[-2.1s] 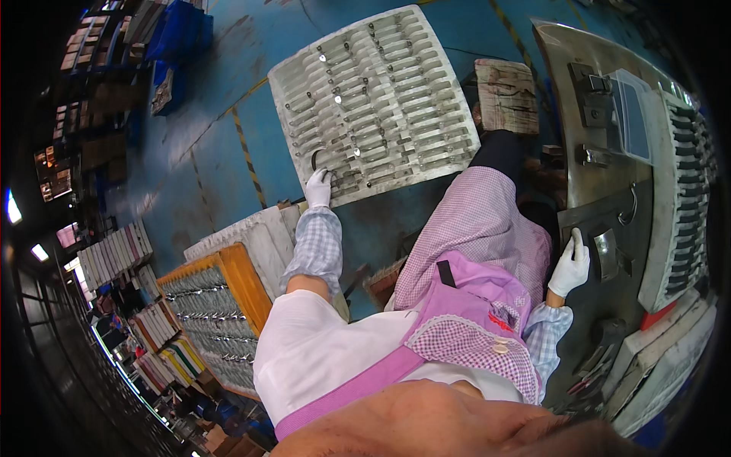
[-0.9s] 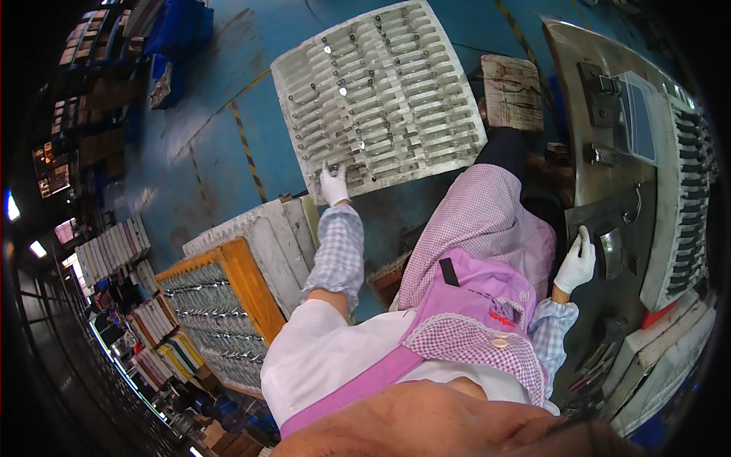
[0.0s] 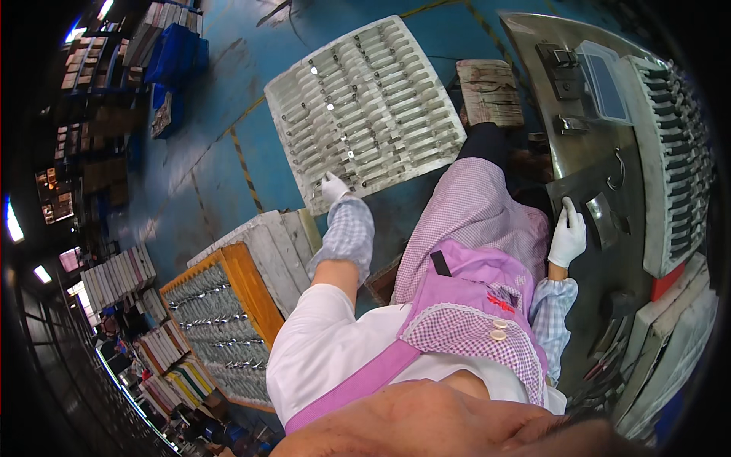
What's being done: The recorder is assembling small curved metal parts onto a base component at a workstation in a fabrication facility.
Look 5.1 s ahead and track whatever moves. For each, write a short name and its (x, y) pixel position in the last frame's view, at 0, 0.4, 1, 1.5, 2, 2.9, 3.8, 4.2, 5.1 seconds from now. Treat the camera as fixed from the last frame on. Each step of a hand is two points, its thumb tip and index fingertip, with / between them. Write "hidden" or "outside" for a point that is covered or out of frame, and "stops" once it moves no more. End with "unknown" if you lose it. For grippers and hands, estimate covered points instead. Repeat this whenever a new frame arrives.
curved metal handle: hidden hidden (519, 160) (647, 230) (626, 219) stops
curved metal handle: hidden hidden (503, 163) (625, 232) (632, 251) (634, 252) (634, 252) (634, 252) (628, 255)
curved metal handle: hidden hidden (501, 178) (653, 219) (593, 244) (599, 209) (600, 210) (438, 171) hidden
left hand: (325, 171)/(325, 177) (316, 163)/(318, 169) (513, 193)/(516, 187) (672, 201)/(673, 191) (613, 210)/(616, 205) (587, 208)/(583, 194) (587, 203)/(572, 192) (437, 168)/(430, 166) (477, 162)/(481, 156)
right hand: (566, 207)/(567, 197) (564, 211)/(566, 200) (511, 172)/(500, 171) (639, 233)/(636, 223) (642, 258)/(645, 258) (605, 233)/(609, 230) (603, 234)/(611, 229) (563, 234)/(566, 224) (623, 268)/(627, 261)

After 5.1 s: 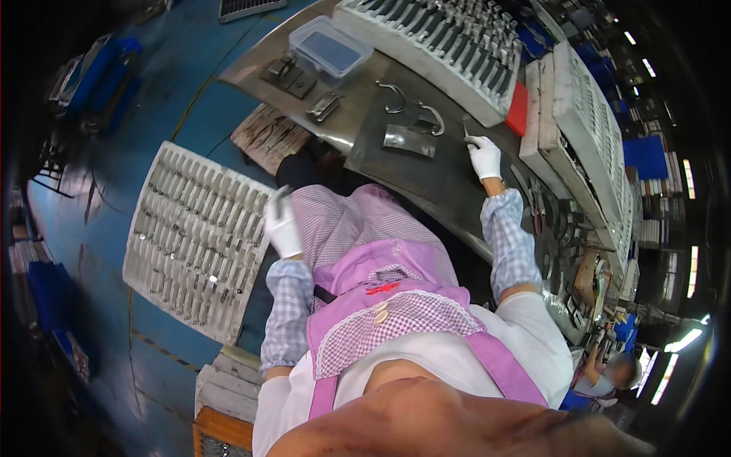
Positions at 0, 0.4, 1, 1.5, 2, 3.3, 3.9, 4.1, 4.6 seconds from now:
curved metal handle: (436, 115) (436, 115) (436, 115) (436, 115) (436, 115) (447, 151) (413, 135) (412, 137) (402, 136)
curved metal handle: (468, 135) (412, 184) (405, 137) (407, 141) (333, 207) hidden hidden hidden hidden
left hand: (288, 201)/(287, 194) (407, 167)/(412, 178) (392, 146)/(379, 144) (392, 147)/(375, 149) (314, 196)/(320, 199) (406, 173)/(409, 170) (388, 143)/(380, 142) (391, 146)/(378, 147) (393, 148)/(379, 151)
right hand: (472, 147)/(471, 140) (451, 183)/(446, 169) (430, 146)/(430, 138) (424, 152)/(431, 139) (452, 155)/(451, 147) (471, 163)/(467, 158) (427, 148)/(428, 139) (431, 150)/(432, 142) (418, 155)/(420, 144)

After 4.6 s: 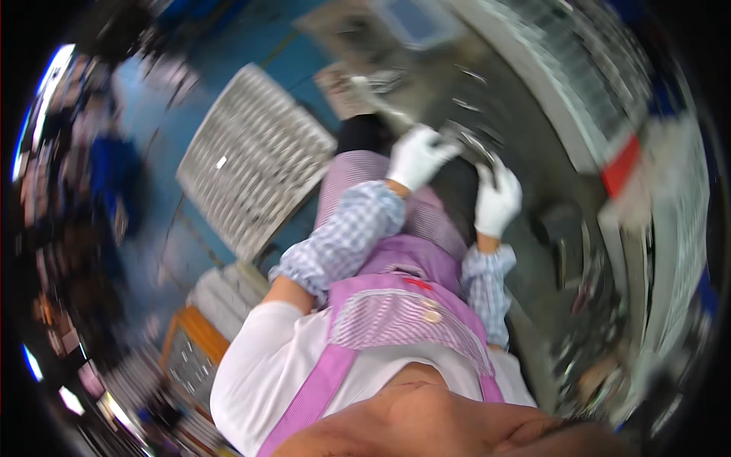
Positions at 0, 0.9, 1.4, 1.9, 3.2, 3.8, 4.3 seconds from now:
curved metal handle: (476, 91) (476, 91) (498, 87) (432, 159) (483, 147) (416, 184) (241, 246)
curved metal handle: (471, 142) (232, 249) hidden hidden hidden hidden hidden
left hand: (456, 151)/(442, 147) (234, 241)/(233, 243) (349, 151)/(352, 144) (414, 140)/(435, 157) (457, 145)/(442, 141) (413, 165)/(415, 167) (244, 244)/(240, 244)
right hand: (481, 170)/(488, 160) (489, 112)/(489, 97) (477, 116)/(478, 98) (464, 164)/(463, 150) (498, 174)/(505, 167) (449, 185)/(444, 173) (435, 160)/(432, 150)

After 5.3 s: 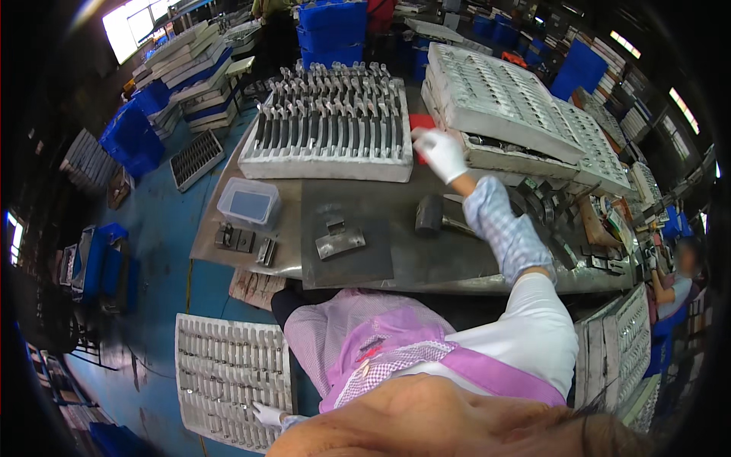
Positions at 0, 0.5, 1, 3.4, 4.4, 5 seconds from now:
white foam tray of handles: (500, 101) (504, 97) (479, 122) (411, 163) (318, 118) (329, 112)
left hand: (253, 401)/(252, 402) (240, 351)/(238, 349) (245, 245)/(244, 236) (255, 193)/(259, 180) (280, 150)/(280, 144) (357, 178)/(349, 170)
right hand: (419, 148)/(417, 141) (465, 123)/(474, 107) (414, 168)/(416, 146) (518, 247)/(514, 218) (435, 88)/(419, 86) (465, 117)/(467, 116)

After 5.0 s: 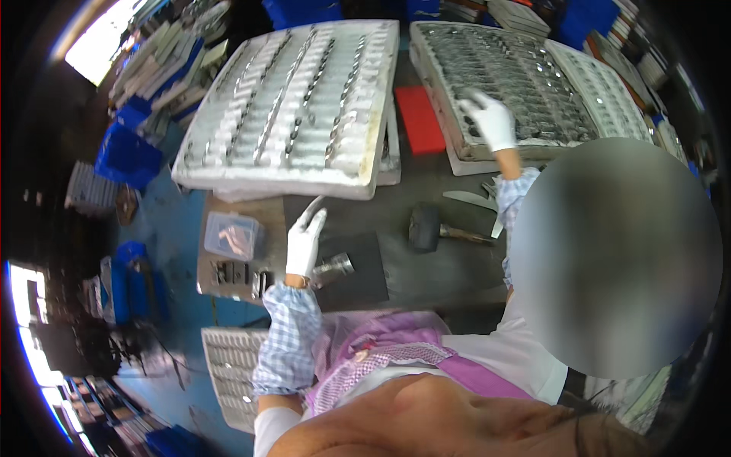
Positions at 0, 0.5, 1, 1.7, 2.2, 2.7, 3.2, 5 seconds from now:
curved metal handle: hidden hidden hidden (367, 267) (334, 287) (324, 298) (323, 262) (350, 289)
curved metal handle: hidden hidden hidden (348, 252) (343, 221) (365, 219) stops
left hand: (325, 213)/(318, 198) (372, 258)/(372, 250) (344, 256)/(341, 244) (357, 254)/(375, 255) (343, 298)/(346, 293) (326, 301)/(337, 298) (307, 301)/(316, 298) (340, 304)/(341, 299)
right hand: (458, 105)/(463, 98) (494, 108)/(497, 105) (504, 94)/(499, 88) (372, 267)/(366, 267) (348, 222)/(349, 212) (356, 298)/(338, 290) (341, 266)/(339, 261) (433, 282)/(432, 272)

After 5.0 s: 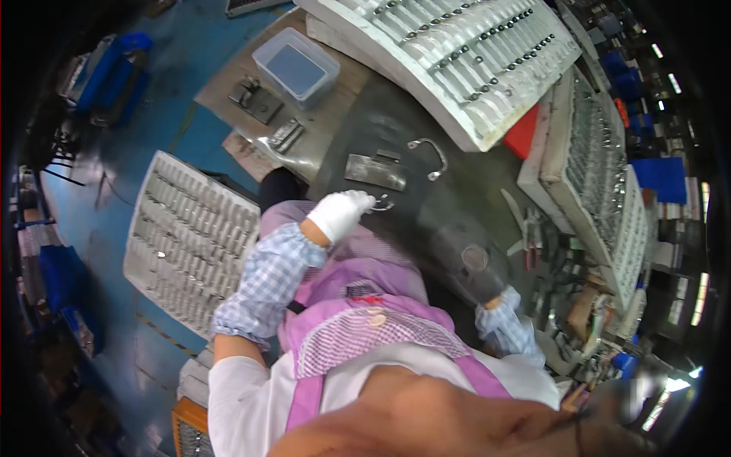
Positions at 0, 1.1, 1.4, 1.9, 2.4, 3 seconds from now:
curved metal handle: (380, 205) (381, 166) (366, 167) (152, 281) (127, 281) hidden
curved metal handle: (436, 153) (436, 153) (436, 153) (436, 153) (436, 153) (433, 174)
left hand: (359, 212)/(363, 208) (362, 171)/(344, 175) (354, 175)/(346, 180) (155, 272)/(161, 279) (124, 281)/(126, 284) (292, 207)/(302, 202)
right hand: (458, 251)/(460, 241) (401, 182)/(406, 171) (383, 186)/(383, 177) (381, 187)/(380, 178) (464, 179)/(461, 162) (454, 183)/(454, 177)

